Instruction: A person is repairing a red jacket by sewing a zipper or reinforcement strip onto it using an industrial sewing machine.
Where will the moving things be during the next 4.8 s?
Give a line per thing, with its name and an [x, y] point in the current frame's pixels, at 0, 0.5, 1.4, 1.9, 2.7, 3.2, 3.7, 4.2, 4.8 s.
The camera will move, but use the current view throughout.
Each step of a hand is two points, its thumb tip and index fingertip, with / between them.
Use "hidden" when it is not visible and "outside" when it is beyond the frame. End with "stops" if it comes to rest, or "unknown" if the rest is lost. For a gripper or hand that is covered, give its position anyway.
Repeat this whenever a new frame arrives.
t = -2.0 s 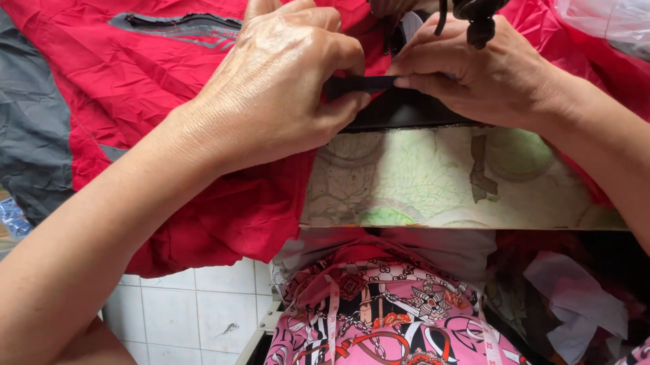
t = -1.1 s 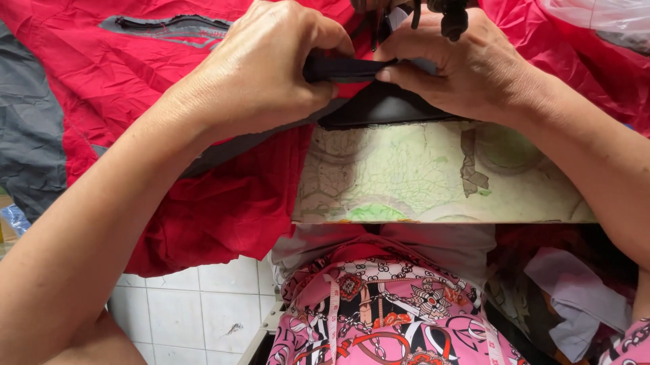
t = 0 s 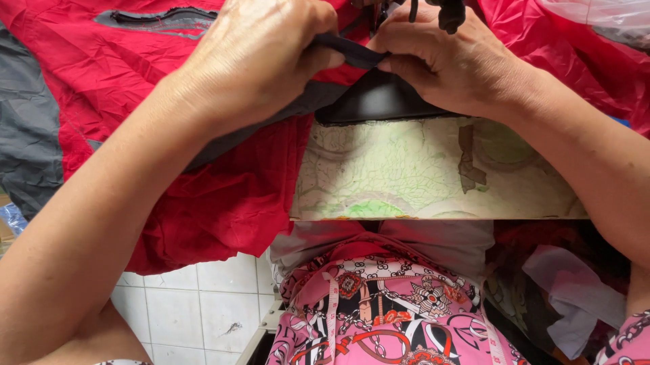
red and grey jacket: [154, 81] [131, 72] [189, 100] [190, 97] [189, 84] [190, 79] [186, 73] [187, 70] [146, 71]
navy fabric strip: [353, 52] [337, 43] [389, 99] [375, 60] [368, 54] [368, 48] [371, 78] [371, 72] [364, 87]
left hand: [335, 60]/[313, 54] [322, 51]/[314, 52] [378, 112]/[367, 118] [379, 170]/[352, 124] [356, 123]/[351, 74] [356, 112]/[351, 65] [363, 97]/[352, 47] [365, 79]/[344, 43] [329, 64]/[314, 64]
right hand: [383, 58]/[375, 54] [379, 56]/[368, 47] [400, 85]/[374, 85] [413, 107]/[376, 95] [392, 102]/[364, 88] [395, 90]/[365, 82] [414, 72]/[365, 66] [433, 64]/[369, 52] [418, 72]/[379, 56]

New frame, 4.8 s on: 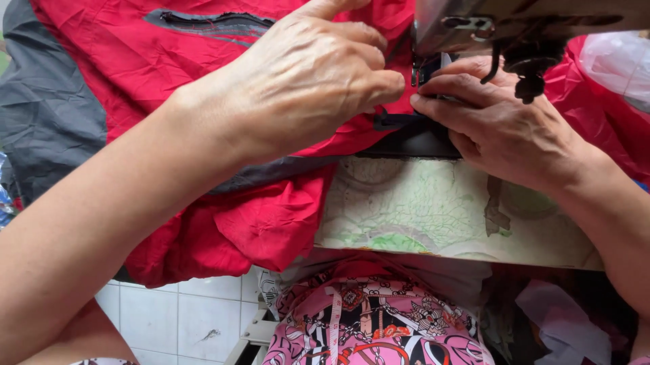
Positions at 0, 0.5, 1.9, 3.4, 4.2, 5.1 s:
red and grey jacket: [183, 79] [212, 106] [205, 103] [240, 109] [235, 102] [209, 76]
navy fabric strip: [398, 120] [398, 129] [397, 115] [419, 143] [415, 127] [407, 103]
left hand: [381, 102]/[366, 101] [382, 144]/[367, 122] [365, 125]/[372, 102] [402, 133]/[385, 152] [413, 114]/[384, 133] [370, 101]/[373, 99]
right hand: [453, 113]/[418, 93] [418, 131]/[407, 114] [420, 120]/[416, 111] [431, 131]/[412, 122] [425, 127]/[414, 114] [419, 111]/[421, 104]

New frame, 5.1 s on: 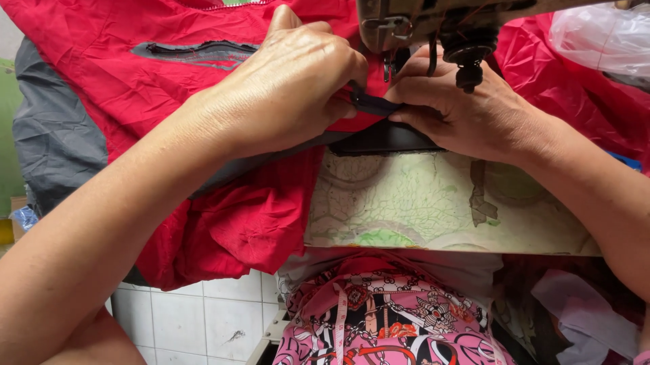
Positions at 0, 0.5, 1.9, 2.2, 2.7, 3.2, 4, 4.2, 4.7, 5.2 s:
red and grey jacket: [183, 99] [181, 100] [205, 113] [223, 133] [228, 128] [226, 121] [223, 115] [224, 112] [225, 105] [223, 100]
navy fabric strip: [376, 104] [374, 105] [384, 126] [396, 82] [389, 88] [386, 84] [383, 79] [385, 74] [387, 65] [390, 65]
left hand: [338, 106]/[340, 104] [342, 107]/[351, 106] [363, 131]/[347, 127] [379, 148]/[376, 153] [375, 157]/[367, 151] [379, 154]/[368, 114] [380, 140]/[362, 110] [381, 131]/[363, 104] [383, 117]/[362, 92] [373, 107]/[355, 95]
right hand: [390, 111]/[392, 104] [390, 111]/[390, 101] [394, 122]/[397, 116] [426, 143]/[395, 130] [413, 135]/[384, 128] [402, 137]/[379, 123] [399, 122]/[375, 112] [403, 114]/[375, 106] [425, 105]/[378, 95] [418, 101]/[385, 90]

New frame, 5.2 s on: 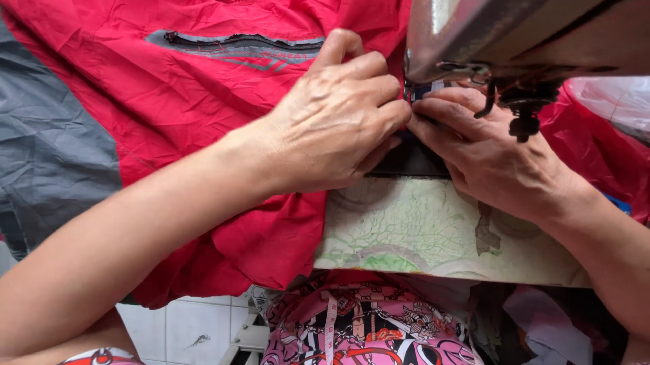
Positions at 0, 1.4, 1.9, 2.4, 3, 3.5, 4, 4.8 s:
red and grey jacket: [234, 109] [244, 138] [269, 179] [262, 179] [254, 172] [251, 167] [259, 166] [259, 170]
navy fabric strip: [419, 93] [411, 147] [430, 169] [440, 160] [421, 142] [408, 128] [417, 137] [443, 140]
left hand: [399, 135]/[383, 122] [416, 131]/[388, 143] [427, 199]/[413, 196] [437, 189]/[424, 185] [408, 149]/[404, 150] [401, 147]/[407, 117] [435, 141]/[406, 125] [441, 137]/[451, 135]
right hand: [439, 130]/[408, 117] [448, 131]/[426, 139] [443, 134]/[428, 141] [438, 134]/[423, 138] [426, 133]/[428, 139] [418, 125]/[422, 134] [417, 133]/[421, 138] [424, 137]/[418, 137]

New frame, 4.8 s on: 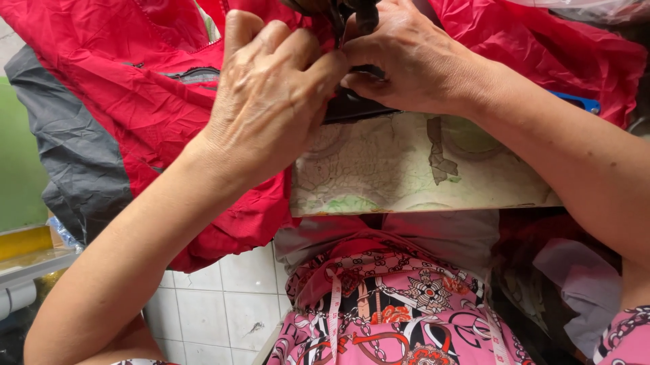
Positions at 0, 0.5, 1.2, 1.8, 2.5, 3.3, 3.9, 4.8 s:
red and grey jacket: [185, 120] [188, 117] [191, 118] [189, 117] [191, 118] [194, 118] [195, 120] [168, 105]
navy fabric strip: [355, 71] [364, 71] [367, 72] [369, 69] [359, 74] [363, 75] [366, 76] [334, 45]
left hand: [337, 63]/[346, 60] [348, 72]/[321, 60] [339, 40]/[338, 56] [330, 84]/[324, 34] [326, 66]/[334, 16] [351, 62]/[365, 47] [339, 56]/[333, 64] [316, 124]/[295, 87]
right hand: [352, 77]/[342, 76] [338, 79]/[344, 81] [357, 81]/[343, 80] [334, 77]/[341, 79] [353, 80]/[341, 77] [369, 61]/[355, 79] [340, 81]/[347, 82] [380, 99]/[335, 85]

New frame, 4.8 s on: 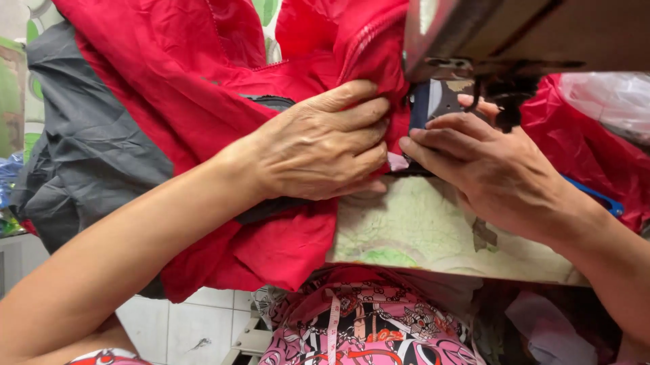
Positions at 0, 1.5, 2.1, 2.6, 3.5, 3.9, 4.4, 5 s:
red and grey jacket: [223, 130] [242, 129] [244, 124] [245, 120] [248, 120] [250, 120] [251, 114] [255, 113]
navy fabric strip: [418, 109] [413, 107] [414, 95] [416, 88] [415, 91] [415, 91] [415, 89] [416, 104]
left hand: [388, 183]/[374, 142] [398, 158]/[386, 125] [405, 136]/[384, 112] [401, 126]/[376, 122] [405, 137]/[382, 129] [405, 138]/[380, 130] [405, 130]/[378, 123] [410, 117]/[383, 110]
right hand: [442, 164]/[404, 144] [437, 153]/[406, 138] [462, 145]/[410, 118] [476, 135]/[410, 110] [461, 133]/[411, 112] [461, 135]/[413, 113] [457, 128]/[412, 106] [466, 113]/[414, 90]

